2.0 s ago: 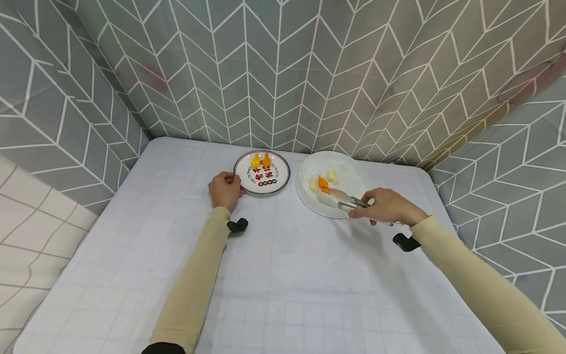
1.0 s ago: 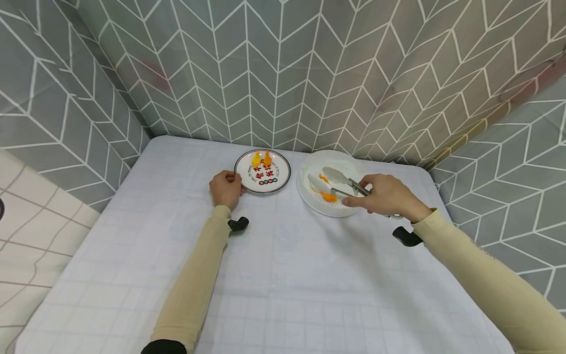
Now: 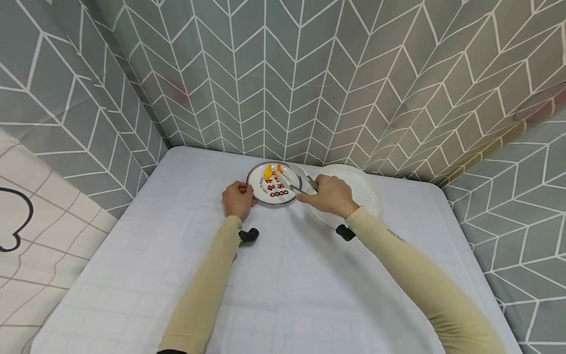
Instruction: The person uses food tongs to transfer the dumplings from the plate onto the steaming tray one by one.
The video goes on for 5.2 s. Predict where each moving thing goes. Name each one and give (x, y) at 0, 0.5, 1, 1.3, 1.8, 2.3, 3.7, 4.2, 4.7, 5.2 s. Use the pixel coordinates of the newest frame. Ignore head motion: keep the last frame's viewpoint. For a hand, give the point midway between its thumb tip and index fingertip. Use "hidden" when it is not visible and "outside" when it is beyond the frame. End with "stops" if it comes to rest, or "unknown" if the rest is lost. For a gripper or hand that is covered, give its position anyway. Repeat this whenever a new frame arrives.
metal food tongs with white tips: (302, 184) (298, 186) (297, 186) (299, 186) (299, 186) (298, 187) (322, 186) (362, 196) (380, 211) (378, 213)
orange dumpling: (279, 168) (279, 168) (279, 168) (283, 171) (284, 170) (283, 170) (302, 170) (342, 178) (357, 195) (357, 199)
right hand: (306, 195) (301, 197) (300, 196) (300, 195) (299, 196) (297, 195) (324, 198) (366, 209) (383, 224) (381, 223)

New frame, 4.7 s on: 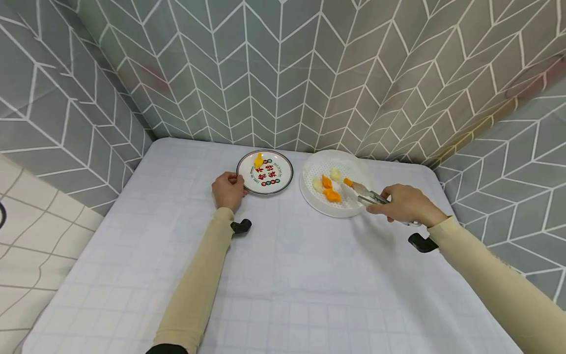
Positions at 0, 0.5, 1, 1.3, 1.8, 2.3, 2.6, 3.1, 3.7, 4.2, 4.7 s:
metal food tongs with white tips: (372, 198) (370, 200) (368, 198) (368, 198) (367, 179) (327, 159) (303, 162) (276, 178) (274, 177) (274, 177) (278, 179)
right hand: (375, 211) (374, 210) (372, 209) (373, 208) (369, 191) (330, 166) (304, 171) (277, 188) (272, 188) (273, 187) (277, 187)

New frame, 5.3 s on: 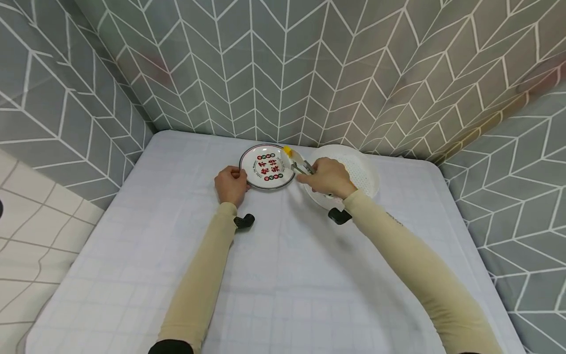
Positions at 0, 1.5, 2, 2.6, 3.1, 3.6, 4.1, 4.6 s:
metal food tongs with white tips: (303, 167) (346, 172) (345, 173) (347, 173) (349, 162) (344, 146) (300, 173) (288, 185)
yellow dumpling: (287, 150) (330, 159) (330, 160) (328, 165) stops
right hand: (304, 179) (345, 182) (344, 183) (347, 185) (350, 172) (344, 152) (300, 177) (287, 193)

